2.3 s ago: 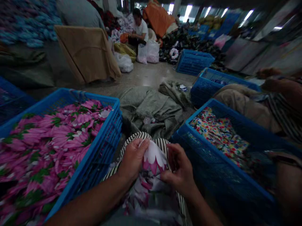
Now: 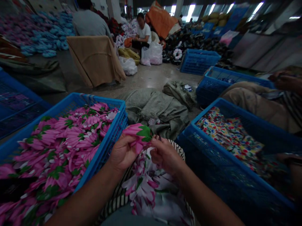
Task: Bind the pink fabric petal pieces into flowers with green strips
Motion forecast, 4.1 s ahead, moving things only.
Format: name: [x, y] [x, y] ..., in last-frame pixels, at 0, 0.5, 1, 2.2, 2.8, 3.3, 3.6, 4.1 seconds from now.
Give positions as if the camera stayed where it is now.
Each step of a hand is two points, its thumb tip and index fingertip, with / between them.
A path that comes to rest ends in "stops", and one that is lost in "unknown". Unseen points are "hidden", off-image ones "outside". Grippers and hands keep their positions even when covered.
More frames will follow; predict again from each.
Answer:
pink fabric flower with green base: [138, 136] [146, 138] hidden hidden hidden hidden hidden hidden
pink fabric flower with green base: hidden hidden [154, 152] [156, 153] [151, 152] [149, 153] [148, 159] [150, 156]
small metal thread snips: hidden [167, 132] hidden hidden hidden hidden hidden [159, 148]
left hand: [138, 138]/[138, 129] [129, 127]/[129, 129] [126, 142]/[126, 136] [155, 143]/[152, 143] [147, 139]/[146, 139] [148, 138]/[144, 136] [151, 141]/[149, 141] [151, 145]/[152, 145]
right hand: [151, 141]/[151, 141] [165, 138]/[165, 136] [155, 143]/[156, 142] [161, 144]/[160, 148] [161, 155]/[157, 154] [155, 161]/[151, 154] [153, 149]/[148, 144] [156, 147]/[154, 149]

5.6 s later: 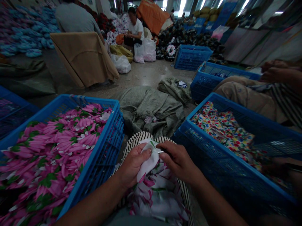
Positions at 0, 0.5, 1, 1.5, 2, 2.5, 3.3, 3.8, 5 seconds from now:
pink fabric flower with green base: [148, 161] [150, 162] [150, 162] [150, 161] [150, 161] [152, 163] [154, 156] [156, 157] [152, 154]
left hand: [153, 150]/[156, 148] [155, 153]/[159, 149] [155, 153]/[157, 150] [155, 153]/[158, 149] [156, 153]/[159, 149] [157, 155]/[161, 152] [153, 148]/[155, 143] [154, 149]/[158, 143] [149, 139]/[152, 143]
right hand: [160, 155]/[155, 151] [162, 154]/[158, 153] [161, 157]/[156, 151] [162, 158]/[158, 152] [161, 157]/[158, 152] [162, 157]/[158, 151] [170, 146]/[164, 147] [168, 152]/[160, 149] [154, 174]/[159, 148]

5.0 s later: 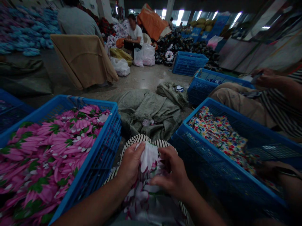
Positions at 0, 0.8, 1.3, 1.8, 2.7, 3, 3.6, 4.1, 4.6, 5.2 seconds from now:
pink fabric flower with green base: [149, 157] [155, 149] [157, 150] [145, 148] hidden hidden hidden hidden hidden hidden
pink fabric flower with green base: hidden hidden hidden hidden [146, 156] [149, 159] [154, 163] [153, 162] [151, 162] [148, 158]
small metal thread snips: hidden [165, 150] [162, 145] [158, 139] hidden hidden hidden hidden hidden hidden
left hand: [147, 142]/[149, 146] [152, 145]/[150, 142] [149, 136]/[154, 138] [138, 130]/[145, 137] [136, 174]/[136, 180] [140, 148]/[139, 152] [152, 154]/[150, 152] [149, 152]/[145, 150] [150, 150]/[150, 146] [148, 148]/[150, 152]
right hand: [151, 177]/[157, 151] [157, 148]/[159, 146] [166, 138]/[168, 149] [148, 143]/[151, 149] [165, 151]/[168, 157] [162, 146]/[157, 149] [159, 150]/[160, 154] [162, 149]/[163, 154] [162, 152]/[162, 156] [161, 159]/[157, 150]

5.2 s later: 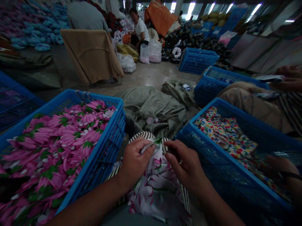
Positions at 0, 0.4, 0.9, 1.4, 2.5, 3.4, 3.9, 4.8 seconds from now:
pink fabric flower with green base: [155, 155] [151, 148] [153, 150] [154, 150] [153, 156] [156, 161] [162, 162] [159, 157]
left hand: [155, 145]/[156, 150] [151, 151]/[157, 148] [154, 157]/[158, 155] [154, 157]/[158, 155] [159, 151]/[158, 155] [161, 153]/[159, 159] [162, 163]/[166, 153] [158, 145]/[156, 149]
right hand: [168, 157]/[164, 148] [165, 155]/[162, 158] [162, 157]/[161, 161] [164, 155]/[162, 162] [162, 159]/[159, 156] [172, 152]/[167, 150] [170, 151]/[169, 155] [180, 150]/[180, 159]

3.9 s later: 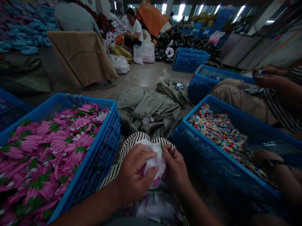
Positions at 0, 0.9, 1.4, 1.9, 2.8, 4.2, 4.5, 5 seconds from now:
pink fabric flower with green base: [155, 161] [152, 157] [153, 159] [154, 159] [153, 154] hidden [84, 140] [130, 141]
left hand: [154, 163]/[157, 152] [150, 145]/[148, 149] [150, 146]/[149, 151] [151, 147]/[150, 152] [156, 150]/[155, 148] unknown
right hand: [162, 150]/[161, 154] [172, 148]/[173, 157] [165, 145]/[160, 152] [164, 146]/[163, 157] [159, 148]/[158, 150] [162, 146]/[163, 152] [162, 138]/[164, 144] [137, 141]/[139, 141]

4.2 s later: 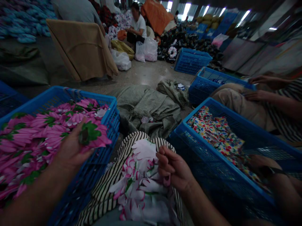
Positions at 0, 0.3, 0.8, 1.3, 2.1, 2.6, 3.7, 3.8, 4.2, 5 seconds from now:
pink fabric flower with green base: hidden [81, 137] [130, 141] hidden hidden hidden hidden hidden hidden hidden
pink fabric flower with green base: [144, 151] [144, 151] [144, 151] [144, 151] [149, 155] [150, 163] [152, 160] [153, 158] [155, 159] [158, 153]
right hand: [163, 148]/[163, 155] [163, 139]/[164, 146] [138, 142]/[139, 141] [152, 142]/[155, 142] [152, 149]/[154, 141] [159, 143]/[158, 145] [170, 143]/[163, 145] [167, 147]/[161, 148] [160, 150]/[160, 144] [161, 144]/[162, 144]

